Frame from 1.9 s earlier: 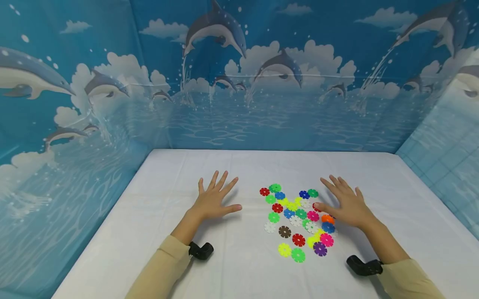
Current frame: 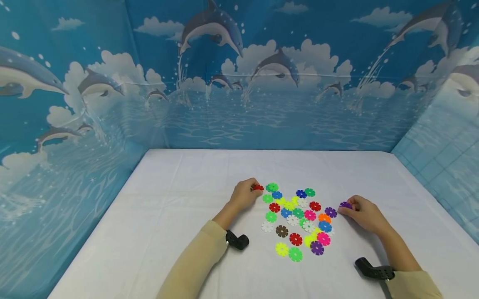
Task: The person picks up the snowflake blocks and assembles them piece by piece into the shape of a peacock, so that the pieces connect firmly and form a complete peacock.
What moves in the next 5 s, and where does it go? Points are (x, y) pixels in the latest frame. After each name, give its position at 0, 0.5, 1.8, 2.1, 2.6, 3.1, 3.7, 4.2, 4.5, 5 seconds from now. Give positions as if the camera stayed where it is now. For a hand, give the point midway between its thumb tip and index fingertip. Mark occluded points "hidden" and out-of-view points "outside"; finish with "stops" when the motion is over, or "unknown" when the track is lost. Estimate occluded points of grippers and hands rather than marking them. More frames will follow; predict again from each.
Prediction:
red snowflake block: (258, 188) (254, 191) (263, 207) (261, 210) (262, 211) (258, 207) (256, 205) stops
purple snowflake block: (346, 205) (322, 199) (272, 206) (268, 210) (267, 210) (265, 204) (258, 200) stops
left hand: (268, 191) (263, 194) (272, 210) (271, 212) (271, 213) (268, 210) (264, 208) stops
right hand: (350, 208) (326, 203) (280, 206) (279, 207) (277, 208) (296, 205) (337, 205) (337, 212) (338, 212) (334, 205)

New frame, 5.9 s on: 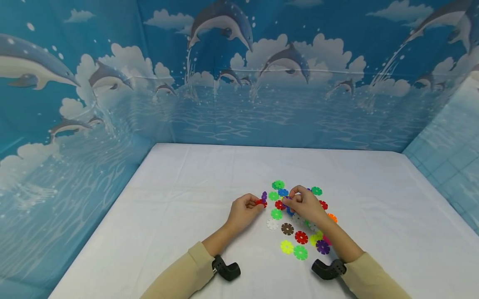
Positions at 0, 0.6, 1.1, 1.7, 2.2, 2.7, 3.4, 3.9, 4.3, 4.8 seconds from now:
purple snowflake block: (287, 200) (269, 203) (268, 201) (267, 202) (269, 205) (270, 202) stops
dark green snowflake block: (317, 191) (317, 191) (317, 191) (317, 191) (317, 191) (317, 191) (316, 191) (320, 189) (313, 187) (292, 194)
right hand: (294, 198) (279, 197) (276, 197) (275, 199) (277, 199) (296, 191) (323, 188) (325, 191) (315, 191) (297, 197)

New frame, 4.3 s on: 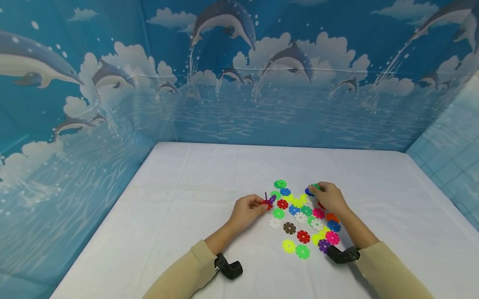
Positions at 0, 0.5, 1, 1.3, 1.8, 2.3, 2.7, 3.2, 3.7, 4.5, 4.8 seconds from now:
red snowflake block: (268, 204) (270, 204) (268, 203) (267, 204) (266, 205) (251, 183) stops
purple snowflake block: (266, 196) (267, 196) (263, 196) (261, 199) (263, 200) (246, 177) stops
purple snowflake block: (272, 199) (274, 199) (270, 195) (269, 198) (270, 199) (252, 175) stops
dark green snowflake block: (316, 186) (294, 194) (276, 201) (273, 203) (273, 204) (257, 179) stops
left hand: (274, 207) (275, 206) (273, 206) (272, 208) (272, 209) (257, 186) (254, 182) (255, 188) (281, 192) (278, 193) (278, 202)
right hand: (317, 190) (300, 196) (285, 202) (283, 203) (282, 204) (314, 194) (341, 199) (341, 209) (337, 219) (343, 219) (340, 211)

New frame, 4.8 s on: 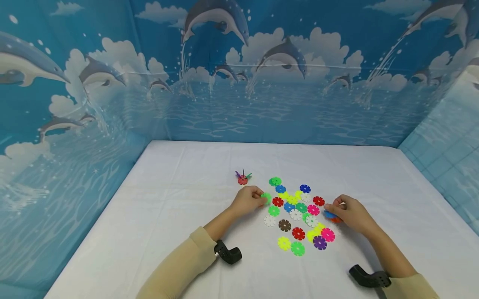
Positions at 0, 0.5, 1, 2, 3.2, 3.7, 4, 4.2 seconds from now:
light green snowflake block: (266, 199) (268, 216) (269, 213) (270, 212) (265, 207) stops
light blue snowflake block: (329, 214) (299, 207) (277, 213) (275, 214) (267, 201) (265, 199) stops
orange snowflake block: (337, 220) (337, 220) (337, 220) (337, 220) (334, 217) (336, 214) (338, 212) (335, 210)
left hand: (273, 199) (276, 216) (275, 216) (278, 216) (272, 210) stops
right hand: (335, 207) (305, 204) (286, 208) (284, 212) (342, 213) (340, 217) (339, 216) (336, 214)

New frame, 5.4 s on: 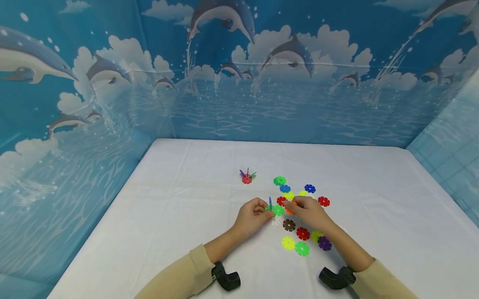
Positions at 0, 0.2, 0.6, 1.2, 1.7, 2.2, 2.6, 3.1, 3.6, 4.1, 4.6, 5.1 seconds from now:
light green snowflake block: (269, 208) (270, 210) (268, 210) (270, 213) (268, 208) (265, 206) (266, 205) (269, 207) (270, 209) (270, 209) (269, 212) (255, 194)
light blue snowflake block: (270, 203) (272, 204) (271, 205) (274, 208) (270, 203) (264, 201) (263, 201) (263, 203) (264, 202) (265, 205) (265, 208) (249, 189)
orange snowflake block: (291, 207) (282, 206) (275, 206) (276, 205) (277, 204) (271, 201) (270, 199) (269, 199) (271, 200) (272, 203) (273, 207) (255, 187)
red snowflake block: (323, 201) (323, 201) (323, 201) (323, 201) (323, 201) (323, 201) (327, 198) (309, 197) (286, 201) (278, 206) (276, 211) (261, 188)
left hand: (278, 213) (278, 214) (277, 214) (280, 216) (277, 210) (273, 209) (273, 209) (275, 210) (276, 211) (275, 212) (274, 215) (260, 195)
right hand: (297, 208) (289, 206) (283, 206) (285, 209) (322, 215) (335, 202) (332, 204) (315, 203) (293, 206) (287, 209) (286, 212) (299, 208)

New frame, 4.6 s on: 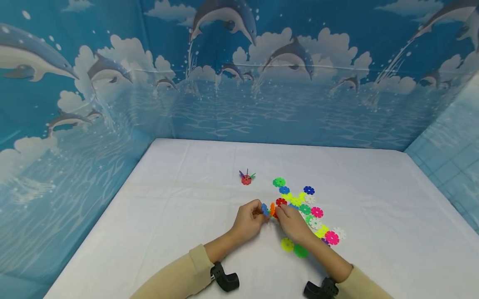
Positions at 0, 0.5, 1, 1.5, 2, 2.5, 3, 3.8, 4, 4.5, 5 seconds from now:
light green snowflake block: (269, 213) (255, 195) (232, 180) (236, 179) (241, 180) stops
light blue snowflake block: (265, 209) (248, 190) (227, 173) (230, 172) (235, 173) stops
orange snowflake block: (272, 208) (254, 188) (232, 172) (235, 171) (240, 172) stops
red snowflake block: (275, 213) (260, 189) (238, 174) (241, 174) (247, 175) stops
dark blue snowflake block: (308, 190) (308, 190) (308, 190) (308, 190) (308, 190) (308, 190) (309, 188) (299, 197) (286, 203) (282, 212) (282, 207)
left hand: (273, 216) (260, 196) (236, 179) (238, 177) (243, 179) (275, 196) (286, 214) (281, 207) (283, 208) (285, 214) (284, 213)
right hand: (285, 213) (298, 209) (321, 210) (324, 208) (330, 205) (327, 192) (317, 191) (303, 201) (295, 206) (292, 212) (301, 207)

